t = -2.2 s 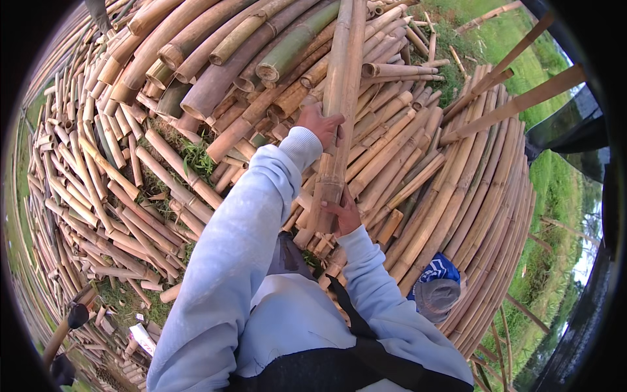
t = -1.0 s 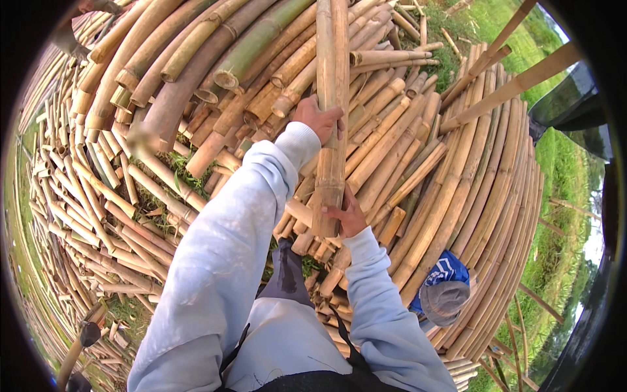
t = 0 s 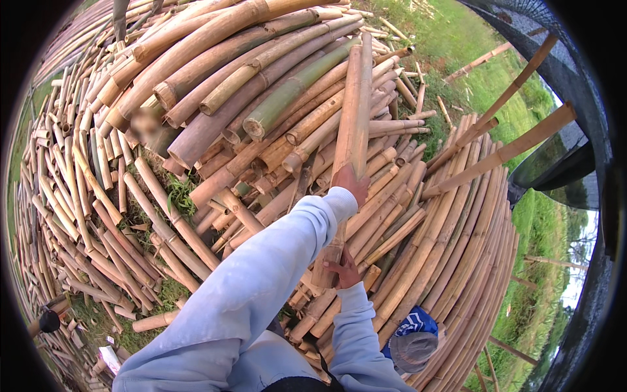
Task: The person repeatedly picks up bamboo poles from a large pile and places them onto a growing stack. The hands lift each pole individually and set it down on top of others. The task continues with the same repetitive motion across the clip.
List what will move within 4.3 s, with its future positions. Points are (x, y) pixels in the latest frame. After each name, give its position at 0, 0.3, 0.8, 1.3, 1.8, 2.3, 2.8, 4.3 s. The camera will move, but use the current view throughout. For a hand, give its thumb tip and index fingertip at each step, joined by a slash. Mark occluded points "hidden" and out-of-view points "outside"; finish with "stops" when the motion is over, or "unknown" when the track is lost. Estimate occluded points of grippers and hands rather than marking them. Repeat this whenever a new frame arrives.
slender grey-brown bamboo stick: (363, 101) (362, 109) (356, 145) (265, 176) (111, 302) (159, 370) (159, 378) (172, 364)
thick tan bamboo pole: (345, 147) (347, 153) (346, 169) (376, 163) (242, 212) (180, 207) (176, 219) (178, 223)
left hand: (367, 179)/(360, 178) (368, 190)/(361, 189) (358, 189)/(351, 187) (282, 206)/(277, 194) (153, 347)/(152, 346) outside outside outside
right hand: (326, 265)/(334, 237) (328, 264)/(335, 236) (331, 261)/(340, 235) (325, 263)/(355, 235) (196, 304)/(197, 268) (194, 323)/(190, 296) (193, 305)/(193, 280) (267, 355)/(275, 359)

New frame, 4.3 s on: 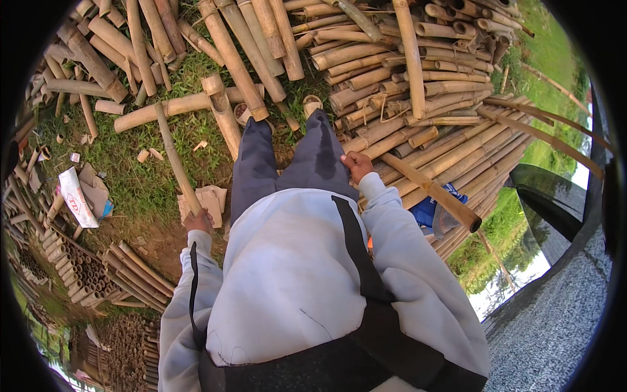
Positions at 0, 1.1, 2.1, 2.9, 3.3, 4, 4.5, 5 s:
slender grey-brown bamboo stick: (174, 162) (165, 141) (202, 58) outside outside outside (510, 39) (535, 34)
smooth pale bamboo pole: hidden hidden (506, 33) (522, 62) (557, 59) hidden hidden hidden
speckled yellow bamboo pole: (545, 49) (545, 49) (545, 49) (545, 49) (545, 49) (518, 34) (499, 61) (499, 40)
left hand: (204, 208)/(204, 210) (209, 193)/(207, 194) (270, 165)/(262, 167) (358, 115)/(352, 108) (339, 139)/(332, 139) (370, 125)/(361, 126) (461, 90)/(458, 81) (501, 83)/(496, 72)
right hand: (341, 158)/(346, 167) (344, 145)/(350, 151) (475, 13)/(479, 30) (472, 78)/(475, 74) (549, 61)/(545, 75) (491, 18)/(481, 22) (465, 79)/(463, 75) (426, 117)/(435, 109)

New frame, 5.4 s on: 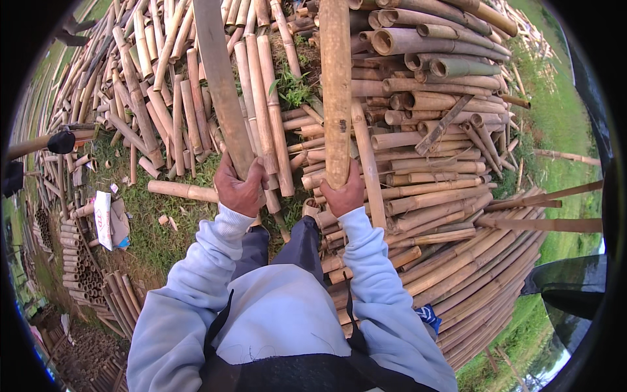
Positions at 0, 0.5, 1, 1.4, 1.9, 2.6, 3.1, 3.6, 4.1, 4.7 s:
slender grey-brown bamboo stick: (220, 78) (139, 167) (141, 183) (188, 147) (236, 115) (388, 43) (474, 101) (461, 114) (264, 51) (150, 154)
speckled yellow bamboo pole: (336, 78) (242, 101) stops
green bamboo pole: (468, 68) (468, 68) (468, 68) (468, 68) (471, 69) (449, 105) (428, 127) (422, 138) (421, 83) (249, 61)
left hand: (259, 158)/(253, 152) (185, 246)/(183, 246) (183, 250)/(181, 250) (215, 235)/(212, 236) (244, 230)/(241, 230) (334, 184)/(331, 174) (438, 139)/(433, 137) (437, 151)/(429, 146) (273, 113)/(267, 103) (179, 238)/(176, 236)
right hand: (323, 179)/(340, 160) (248, 179)/(264, 163) (259, 188)/(283, 170) (352, 185)/(356, 181) (439, 55)/(434, 73) (387, 154)/(387, 143) (363, 181)/(372, 165) (368, 173)/(379, 168) (346, 131)/(368, 121) (241, 141)/(252, 133)

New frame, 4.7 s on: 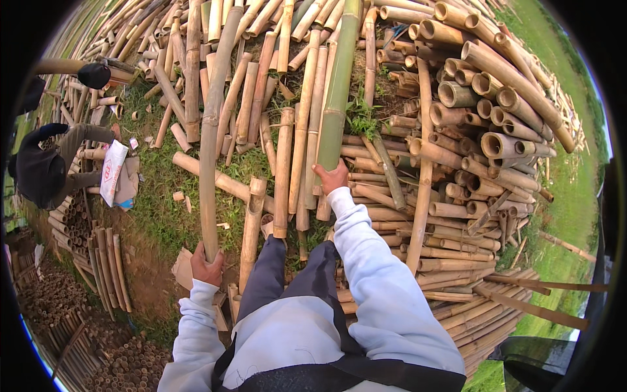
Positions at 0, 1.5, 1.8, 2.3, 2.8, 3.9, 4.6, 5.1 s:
slender grey-brown bamboo stick: (209, 142) (314, 138) (335, 127) (321, 113) (231, 171) (245, 187) (243, 172) (284, 157)
green bamboo pole: (339, 78) (313, 115) stops
thin olive-yellow bamboo pole: (524, 132) (525, 140) (512, 155) (515, 169) (336, 121) (312, 118) stops
thick tan and grey-green bamboo pole: (526, 113) (526, 113) (526, 113) (526, 113) (526, 113) (526, 118) (533, 139) (522, 178)
left hand: (221, 250)/(218, 247) (283, 260)/(280, 256) (298, 258)/(296, 255) (301, 246)/(295, 244) (252, 271)/(247, 268) (257, 288)/(253, 286) (258, 280)/(253, 276) (274, 264)/(269, 261)
right hand: (315, 165)/(326, 159) (531, 143)/(517, 163) (510, 157)/(505, 156) (460, 216)/(472, 211) (341, 240)/(349, 232) (502, 93)/(521, 102) (531, 145)/(542, 136) (510, 177)/(509, 195)

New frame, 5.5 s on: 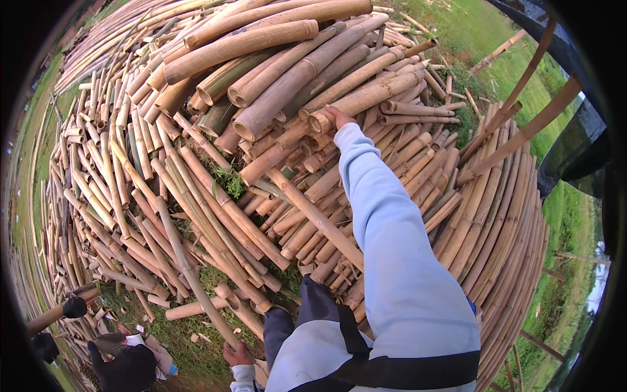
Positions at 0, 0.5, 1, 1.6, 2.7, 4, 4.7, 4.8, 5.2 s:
slender grey-brown bamboo stick: (186, 269) (200, 275) (202, 275) (210, 291) (229, 249) (206, 254) (178, 299) (187, 318) (193, 342)
thick tan and grey-green bamboo pole: (364, 98) (384, 148) (460, 72) hidden hidden hidden hidden hidden hidden
long pinkish-tan bamboo pole: (416, 109) (416, 109) (416, 109) (417, 111) (408, 190) (372, 134) (199, 204) (193, 208) (194, 206)
left hand: (242, 339)/(238, 340) (237, 337)/(234, 337) (238, 340)/(234, 340) (234, 358)/(231, 358) (233, 315)/(231, 312) (233, 330)/(230, 329) (232, 355)/(230, 354) (235, 361)/(234, 360) (241, 378)/(239, 378)
right hand: (330, 104)/(335, 114) (358, 207)/(362, 196) (477, 92)/(466, 98) (379, 95)/(390, 98) (405, 223)/(389, 215) (356, 296)/(366, 271) (235, 278)/(235, 260) (227, 272)/(229, 256) (230, 269)/(240, 246)

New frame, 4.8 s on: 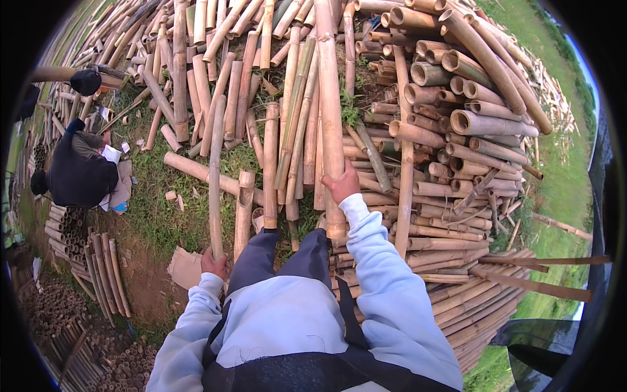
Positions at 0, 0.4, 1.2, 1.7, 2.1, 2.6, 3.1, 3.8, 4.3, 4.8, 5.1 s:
slender grey-brown bamboo stick: (215, 176) (192, 202) (254, 186) (259, 185) (255, 186) (269, 181) (257, 187) (276, 179) (282, 173) (272, 184) (276, 179)
long pinkish-tan bamboo pole: (330, 98) (314, 94) (333, 68) stops
tan and grey bamboo pole: (503, 158) (503, 158) (503, 158) (503, 158) (508, 159) (507, 157) (517, 175) (533, 225) hidden hidden hidden
left hand: (225, 255)/(223, 253) (210, 273)/(206, 272) (244, 262)/(240, 260) (251, 270)/(247, 268) (248, 267)/(242, 264) (255, 264)/(252, 263) (249, 263)/(244, 259) (258, 253)/(255, 250) (265, 261)/(261, 258) (264, 264)/(258, 263) (264, 261)/(258, 257)
right hand: (324, 177)/(335, 165) (301, 172)/(326, 162) (480, 160)/(486, 171) (472, 138)/(479, 156) (472, 136)/(482, 141) (468, 141)/(479, 140) (495, 168)/(500, 173) (529, 242)/(517, 237) (475, 152)/(487, 176) (467, 146)/(478, 168) (470, 157)/(488, 176)

